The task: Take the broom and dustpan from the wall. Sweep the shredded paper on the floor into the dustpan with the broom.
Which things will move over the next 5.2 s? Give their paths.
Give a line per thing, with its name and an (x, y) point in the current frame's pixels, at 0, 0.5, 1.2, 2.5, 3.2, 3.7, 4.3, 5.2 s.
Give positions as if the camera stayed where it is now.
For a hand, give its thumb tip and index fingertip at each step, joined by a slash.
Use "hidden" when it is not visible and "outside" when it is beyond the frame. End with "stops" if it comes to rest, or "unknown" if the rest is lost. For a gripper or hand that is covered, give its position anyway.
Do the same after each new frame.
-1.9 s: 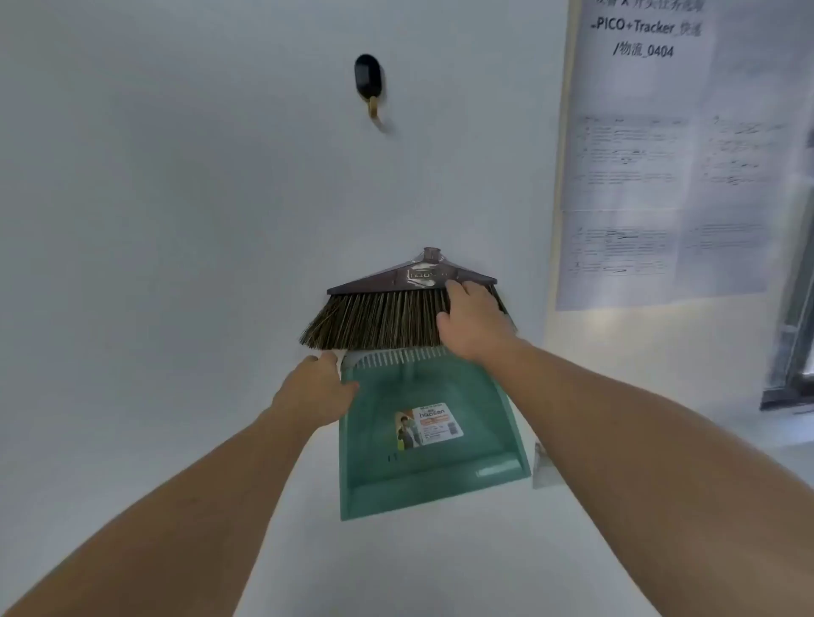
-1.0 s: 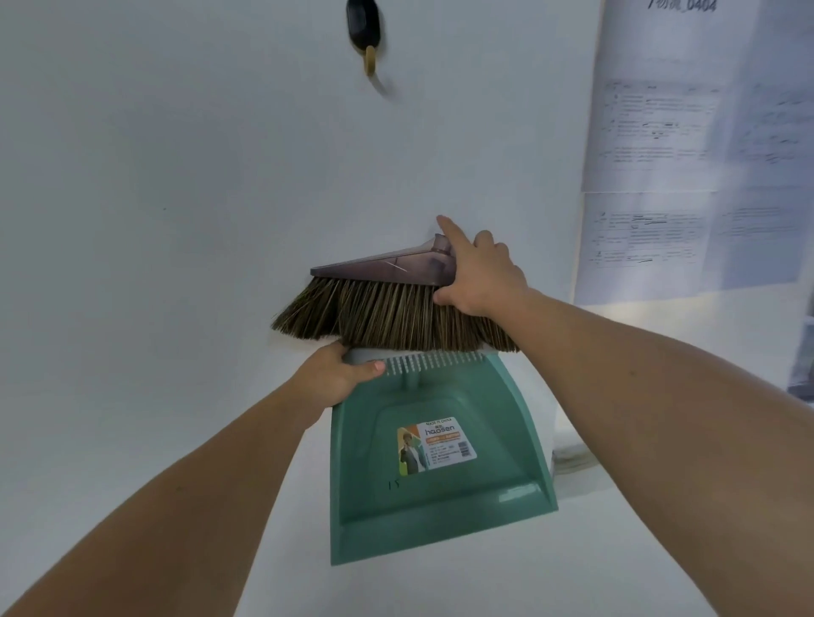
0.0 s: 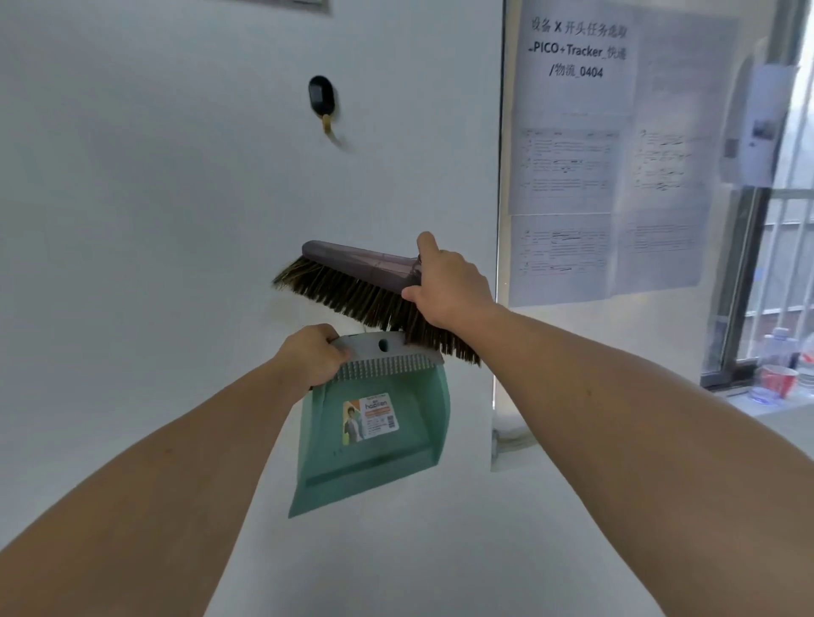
brown broom head: (388, 286) (569, 421) outside outside outside outside outside outside
green dustpan: (373, 415) outside outside hidden outside outside outside outside
left hand: (347, 345)/(345, 348) (432, 486)/(394, 518) outside unknown
right hand: (404, 288)/(419, 253) (605, 418)/(624, 376) outside outside outside outside outside outside

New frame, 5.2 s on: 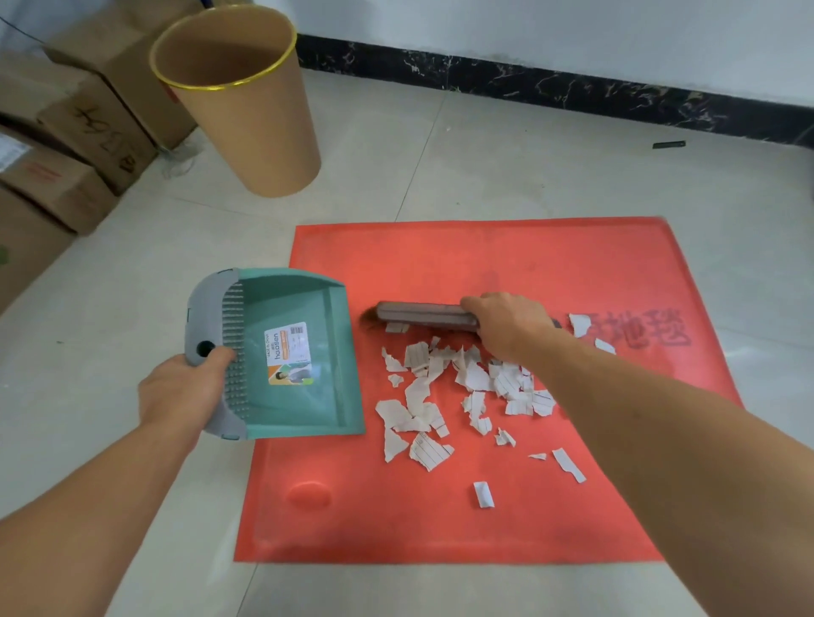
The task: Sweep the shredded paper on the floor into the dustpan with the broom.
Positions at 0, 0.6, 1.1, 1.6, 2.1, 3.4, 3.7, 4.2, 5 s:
brown broom head: (460, 321) (452, 327) (387, 400) (470, 380) (486, 367) (599, 330) (715, 392) (583, 390) (576, 383)
green dustpan: (279, 355) (264, 344) (250, 349) (315, 346) (354, 382) (361, 325) (393, 329) (384, 337) (359, 340)
pile of shredded white paper: (458, 394) (538, 435) (538, 435) (538, 435) (538, 435) (538, 435) (538, 435) (552, 423) (538, 445)
left hand: (226, 345)/(218, 372) (208, 337)/(200, 365) (195, 337)/(182, 363) (257, 335)/(248, 357) (317, 348)/(302, 368) (324, 300)/(302, 324) (358, 306)/(334, 325) (350, 315)/(328, 337) (325, 319)/(304, 340)
right hand: (484, 326)/(466, 309) (468, 329)/(474, 322) (398, 394)/(414, 388) (484, 370)/(495, 367) (500, 354)/(510, 351) (618, 328)/(632, 328) (737, 391)/(742, 379) (598, 389)/(609, 384) (592, 379)/(609, 379)

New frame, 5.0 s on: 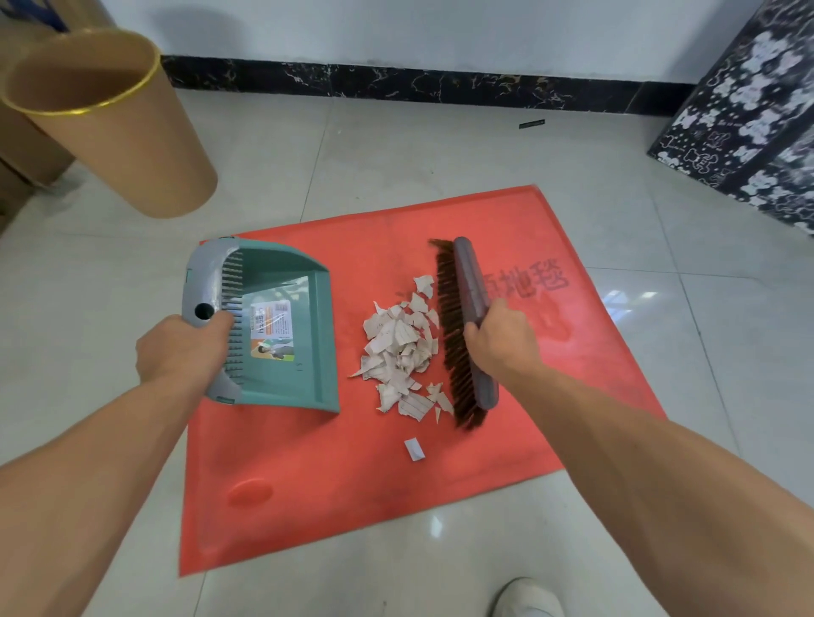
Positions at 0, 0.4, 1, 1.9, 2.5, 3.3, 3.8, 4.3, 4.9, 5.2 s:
brown broom head: (467, 328) (434, 357) (417, 412) (485, 307) (411, 332) (406, 305) (417, 334) (358, 346) (434, 320) (379, 344)
green dustpan: (265, 327) (249, 317) (231, 328) (264, 357) (279, 364) (263, 368) (275, 380) (298, 370) (264, 379) (271, 385)
pile of shredded white paper: (402, 350) (402, 350) (394, 347) (393, 343) (383, 348) (284, 367) (295, 378) (322, 371) (278, 377) (282, 382)
left hand: (224, 311)/(208, 336) (208, 304)/(190, 331) (188, 317)/(168, 340) (209, 345)/(195, 370) (222, 358)/(210, 381) (204, 367)/(199, 392) (218, 382)/(216, 403) (254, 370)/(257, 386) (208, 377)/(205, 402) (212, 387)/(211, 410)
right hand: (477, 321)/(492, 319) (470, 355)/(456, 333) (442, 385)/(426, 387) (492, 299)/(503, 292) (403, 325)/(416, 323) (412, 297)/(425, 300) (410, 328)/(425, 326) (359, 339)/(374, 342) (431, 313)/(448, 315) (376, 334)/(391, 339)

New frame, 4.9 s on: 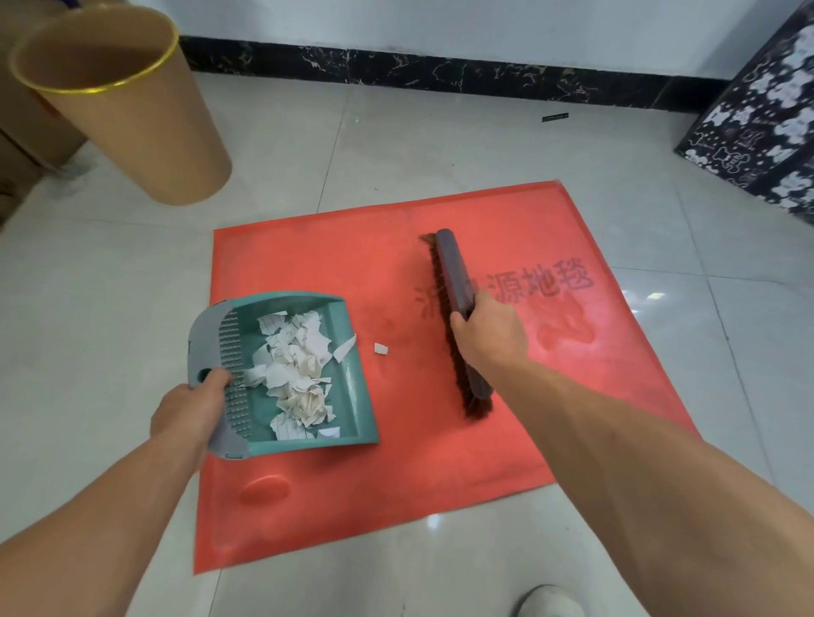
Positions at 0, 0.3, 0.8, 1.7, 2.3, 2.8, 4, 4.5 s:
brown broom head: (460, 318) (402, 342) (418, 310) (378, 339) (406, 332) (376, 311) (437, 318) (461, 243)
green dustpan: (284, 375) (291, 381) (289, 380) (288, 379) (292, 382) (293, 378) (271, 340) (193, 194)
pile of shredded white paper: (296, 373) (300, 378) (297, 377) (301, 377) (301, 382) (302, 377) (284, 332) (198, 167)
left hand: (226, 372)/(223, 398) (231, 382)/(229, 406) (230, 380)/(229, 403) (232, 378)/(227, 403) (235, 381)/(230, 405) (236, 381)/(236, 405) (212, 352)/(213, 374) (125, 225)/(123, 246)
right hand: (457, 311)/(474, 313) (400, 331)/(415, 337) (420, 304)/(436, 306) (384, 322)/(397, 331) (404, 319)/(421, 322) (390, 299)/(401, 304) (437, 300)/(453, 306) (461, 214)/(480, 223)

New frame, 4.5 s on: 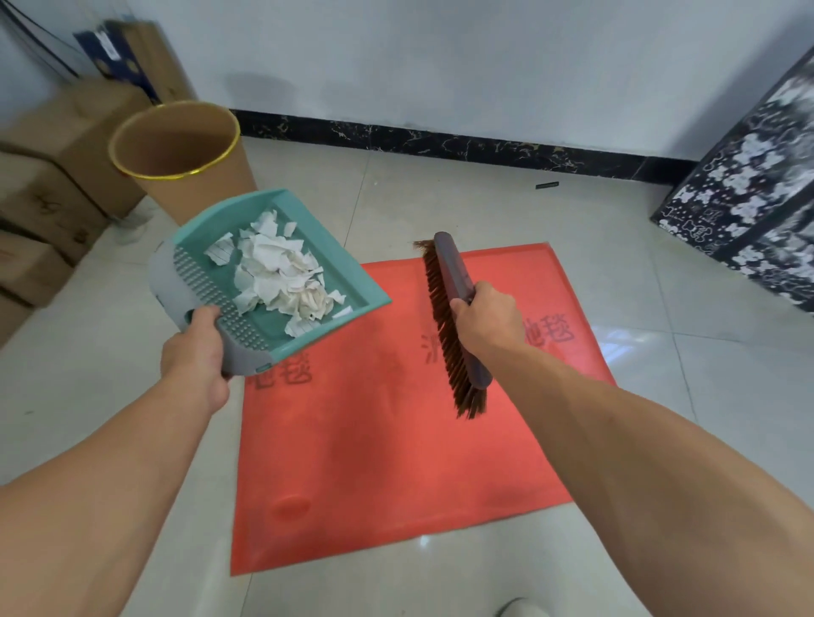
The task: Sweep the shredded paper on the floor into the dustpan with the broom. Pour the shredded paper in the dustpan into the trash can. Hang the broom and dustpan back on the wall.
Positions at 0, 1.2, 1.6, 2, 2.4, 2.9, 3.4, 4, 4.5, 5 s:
brown broom head: (458, 318) outside outside (198, 39) (194, 43) (181, 24) outside hidden hidden hidden
green dustpan: (265, 280) outside (7, 20) (87, 105) (102, 103) (81, 82) outside hidden hidden hidden
pile of shredded white paper: (277, 271) outside outside outside outside outside outside outside hidden hidden
left hand: (220, 305)/(213, 317) outside outside outside/(3, 67) (48, 44)/(42, 59) (3, 13)/(2, 32) outside unknown
right hand: (459, 297)/(473, 303) outside outside (203, 18)/(221, 34) (199, 25)/(217, 39) (186, 7)/(202, 20) outside unknown

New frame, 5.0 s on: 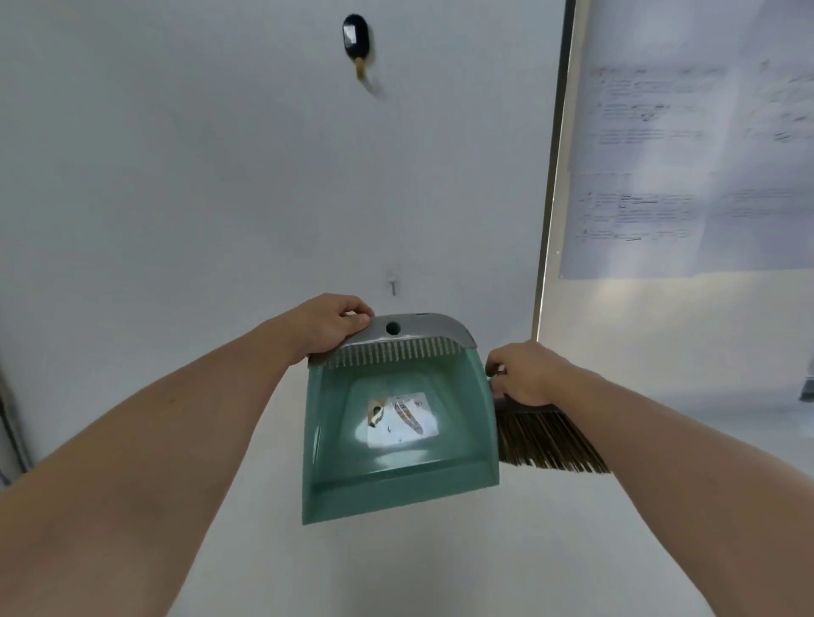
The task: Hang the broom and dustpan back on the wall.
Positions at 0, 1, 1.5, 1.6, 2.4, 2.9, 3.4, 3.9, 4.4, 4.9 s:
brown broom head: (528, 422) (504, 235) (450, 212) (447, 211) (410, 181) (396, 213) (395, 262) (394, 262) (396, 260) (385, 262)
green dustpan: (399, 415) (389, 370) stops
left hand: (370, 315)/(376, 321) (375, 282)/(369, 290) (377, 280)/(371, 299) (376, 280)/(370, 299) (320, 166)/(293, 117) (342, 209)/(346, 176) (352, 257)/(355, 227) (349, 257)/(344, 228) (350, 245)/(332, 222) (346, 260)/(322, 221)
right hand: (483, 382)/(489, 373) (457, 211)/(469, 209) (414, 168)/(421, 164) (412, 166)/(421, 162) (398, 123)/(400, 124) (388, 158)/(389, 160) (419, 238)/(425, 208) (424, 249)/(432, 216) (422, 237)/(431, 217) (416, 258)/(429, 221)

